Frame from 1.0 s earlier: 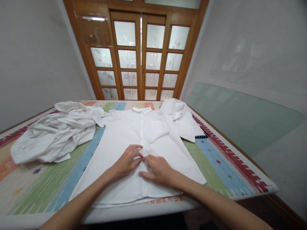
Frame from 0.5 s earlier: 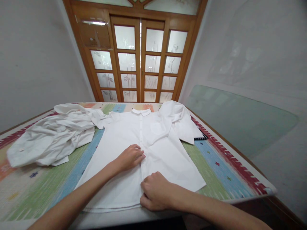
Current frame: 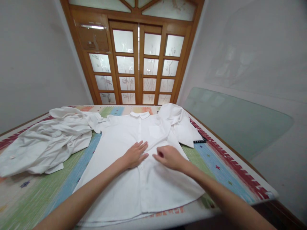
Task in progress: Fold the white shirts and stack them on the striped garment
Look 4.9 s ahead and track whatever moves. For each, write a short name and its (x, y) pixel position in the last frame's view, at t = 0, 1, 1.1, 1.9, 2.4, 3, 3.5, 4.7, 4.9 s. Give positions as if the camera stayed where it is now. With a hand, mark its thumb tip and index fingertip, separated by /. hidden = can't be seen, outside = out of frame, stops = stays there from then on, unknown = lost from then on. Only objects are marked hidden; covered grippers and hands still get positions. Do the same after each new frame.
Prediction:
white button-up shirt: (141, 157) (140, 153) (140, 153) (140, 152) (141, 154) (141, 154) (142, 154) (140, 152) (135, 152)
left hand: (148, 155)/(149, 146) (149, 155)/(149, 143) (150, 154)/(149, 142) (124, 113)/(125, 113) (111, 120)/(111, 120) (120, 125)/(121, 128) (124, 127)/(124, 131) unknown
right hand: (154, 155)/(159, 159) (232, 102)/(223, 106) (231, 90)/(222, 97) (144, 135)/(144, 132) (162, 129)/(159, 130) (171, 125)/(171, 126) (171, 122)/(172, 123) (174, 136)/(177, 136) (172, 136)/(172, 133)

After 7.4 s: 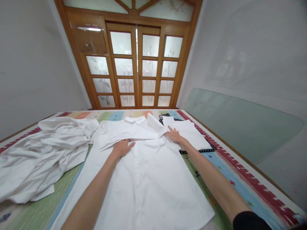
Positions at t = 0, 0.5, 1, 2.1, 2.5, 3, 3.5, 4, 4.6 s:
white button-up shirt: (137, 164) (137, 164) (137, 164) (142, 164) stops
stack of folded white shirt and striped garment: (187, 134) (192, 134) (198, 133) stops
left hand: (134, 142)/(130, 141) (134, 142)/(130, 142) (134, 142)/(130, 141) (139, 143)/(135, 143) (129, 135)/(130, 141) (129, 135)/(131, 139) (134, 138)/(132, 145) stops
right hand: (165, 133)/(163, 132) (170, 134)/(168, 132) (173, 136)/(174, 129) (170, 133)/(168, 132) (168, 133)/(168, 127) (155, 142)/(155, 140) (164, 143)/(164, 139) (179, 151)/(182, 150) (180, 153)/(183, 153)

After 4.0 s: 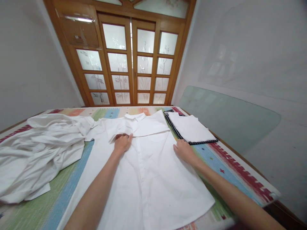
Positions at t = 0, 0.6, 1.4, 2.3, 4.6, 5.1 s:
white button-up shirt: (139, 160) (139, 160) (140, 160) (141, 160) hidden (139, 152)
right hand: (175, 145)/(177, 144) (176, 147)/(178, 147) (185, 161)/(190, 165) (172, 184)/(167, 164) unknown

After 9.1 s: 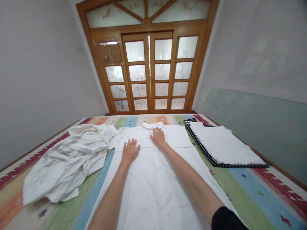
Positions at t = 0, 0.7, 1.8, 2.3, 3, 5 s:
right hand: (151, 135)/(153, 130) (147, 132)/(149, 131) (143, 126)/(144, 125) (144, 125)/(144, 123) (150, 128)/(152, 126) (142, 146)/(138, 141)

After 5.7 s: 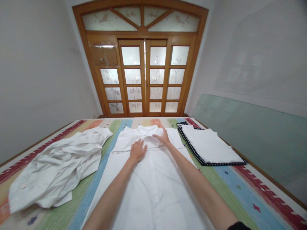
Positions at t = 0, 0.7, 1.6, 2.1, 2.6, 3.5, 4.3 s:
right hand: (154, 133)/(159, 127) (170, 134)/(173, 134) (175, 137)/(175, 136) (174, 136)/(175, 136) (174, 136)/(174, 137) (174, 137)/(175, 139) (176, 141)/(178, 139)

